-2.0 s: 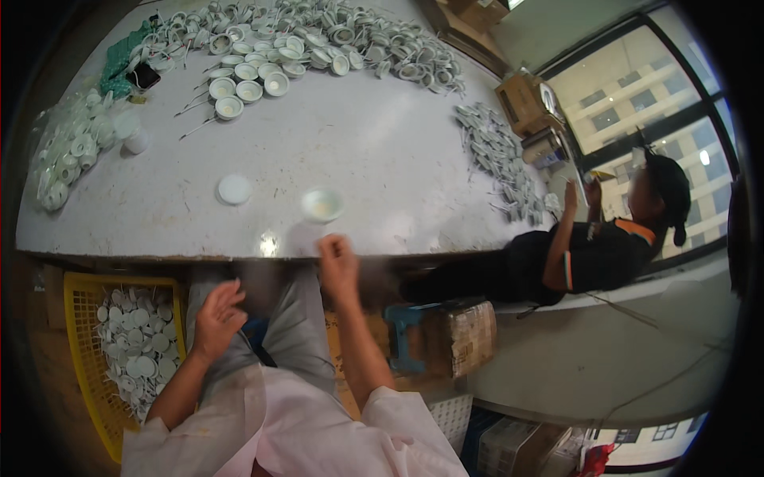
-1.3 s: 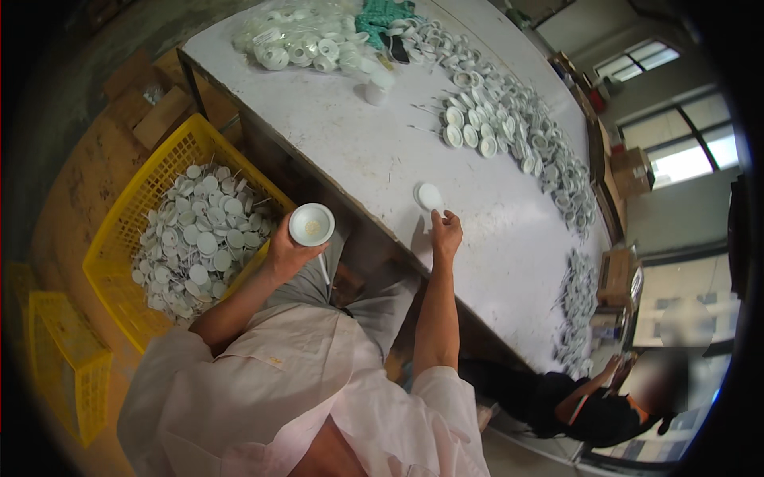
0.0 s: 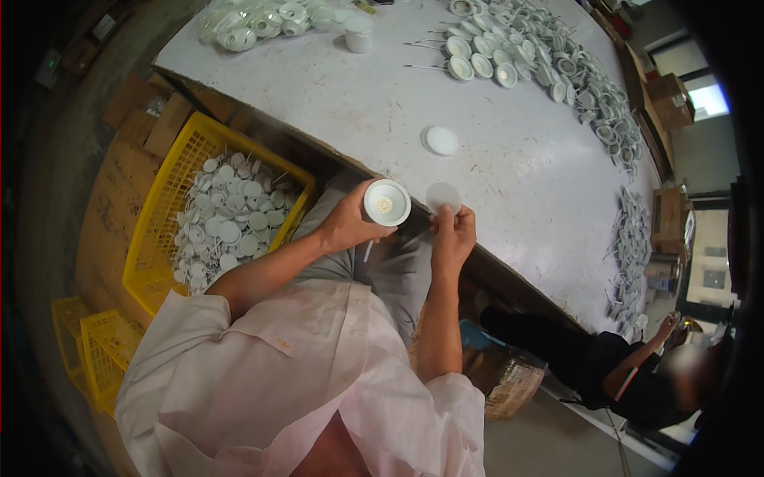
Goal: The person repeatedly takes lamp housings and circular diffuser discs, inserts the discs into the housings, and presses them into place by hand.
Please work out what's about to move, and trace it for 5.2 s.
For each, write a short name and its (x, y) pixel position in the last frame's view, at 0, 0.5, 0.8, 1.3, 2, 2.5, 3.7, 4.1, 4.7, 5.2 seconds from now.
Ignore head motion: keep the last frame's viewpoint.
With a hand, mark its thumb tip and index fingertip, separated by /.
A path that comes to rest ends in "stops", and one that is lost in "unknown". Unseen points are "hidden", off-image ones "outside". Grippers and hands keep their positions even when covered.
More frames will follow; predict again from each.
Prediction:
white lamp housing with wire: (387, 203) (388, 206) (387, 207) (379, 215) (234, 221) hidden hidden hidden hidden hidden
white round diffuser disc: (443, 199) (387, 205) (386, 207) (380, 214) (234, 221) hidden hidden hidden hidden hidden
white lamp housing with wire: hidden hidden hidden (555, 176) (550, 167) (526, 179) (319, 166) (323, 191) (356, 197) (368, 200)
white round diffuser disc: (442, 141) (442, 141) (442, 141) (442, 141) (442, 141) (442, 141) (442, 141) (443, 143) (445, 172) (389, 200)
left hand: (391, 229)/(385, 187) (392, 219)/(391, 188) (385, 211)/(389, 188) (375, 219)/(381, 196) (234, 212)/(229, 211) (196, 244)/(182, 234) (351, 191)/(326, 150) (353, 215)/(333, 170) (372, 219)/(361, 173) (380, 223)/(376, 174)
right hand: (440, 208)/(443, 207) (389, 236)/(393, 212) (381, 234)/(390, 210) (377, 234)/(383, 218) (548, 188)/(557, 185) (509, 189)/(509, 192) (397, 191)/(406, 185) (451, 146)/(461, 150) (450, 179)/(449, 180) (399, 201)/(404, 205)

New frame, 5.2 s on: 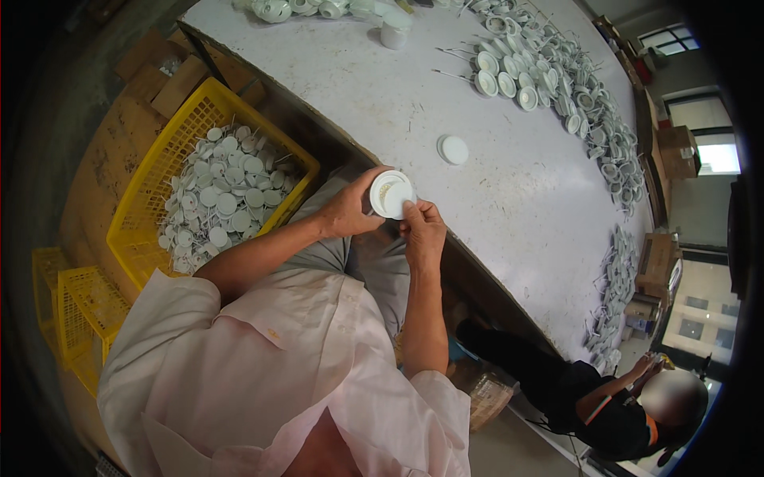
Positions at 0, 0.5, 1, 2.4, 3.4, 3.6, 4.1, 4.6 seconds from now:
white lamp housing with wire: (390, 194) (383, 198) (368, 191) hidden hidden hidden hidden hidden
white round diffuser disc: (399, 199) (382, 197) (359, 192) hidden hidden hidden hidden hidden
white lamp housing with wire: hidden hidden (569, 204) (406, 189) (363, 201) (373, 196) (382, 188) (371, 187)
white round diffuser disc: (454, 149) (454, 149) (454, 149) (454, 149) (474, 164) (463, 172) (420, 189) (417, 194)
left hand: (388, 220)/(392, 171) (384, 205)/(386, 175) (359, 193)/(360, 172) (407, 216)/(405, 179) (368, 224)/(365, 187) (375, 220)/(373, 178) (383, 212)/(383, 168) (373, 210)/(372, 167)
right hand: (409, 202)/(413, 207) (392, 199)/(402, 207) (407, 199)/(411, 204) (395, 233)/(398, 232) (477, 168)/(475, 174) (471, 180)/(466, 179) (431, 194)/(428, 200) (421, 202)/(421, 199)

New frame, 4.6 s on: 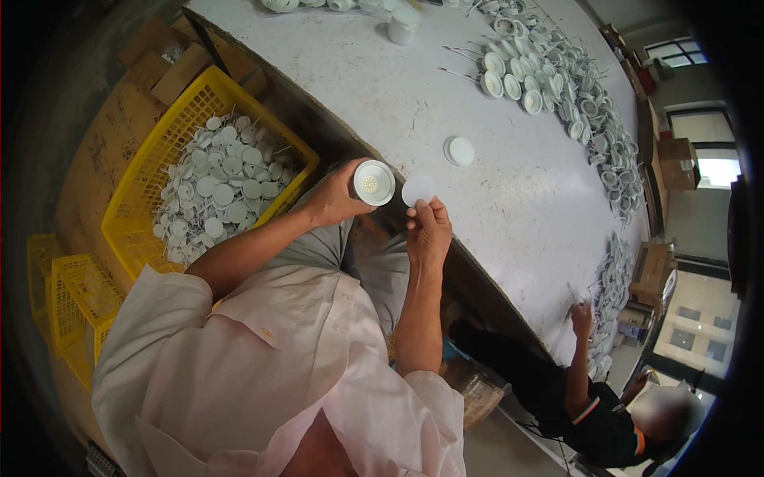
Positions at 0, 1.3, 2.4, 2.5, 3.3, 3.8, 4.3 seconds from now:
white lamp housing with wire: (372, 182) (385, 200) (299, 167) (264, 166) hidden hidden hidden
white round diffuser disc: (419, 192) (386, 200) (288, 168) (254, 168) hidden hidden hidden
white lamp housing with wire: hidden (572, 230) (572, 230) (572, 230) (462, 175) (350, 157) (353, 180)
left hand: (374, 206)/(374, 162) (379, 200)/(387, 180) (291, 163)/(292, 157) (248, 159)/(250, 156) (365, 204)/(369, 172) (361, 185)/(354, 147) (358, 209)/(356, 169)
right hand: (422, 201)/(423, 197) (381, 227)/(381, 209) (527, 238)/(539, 238) (550, 248)/(558, 252) (439, 227)/(440, 227) (448, 180)/(459, 175) (473, 156)/(478, 164)

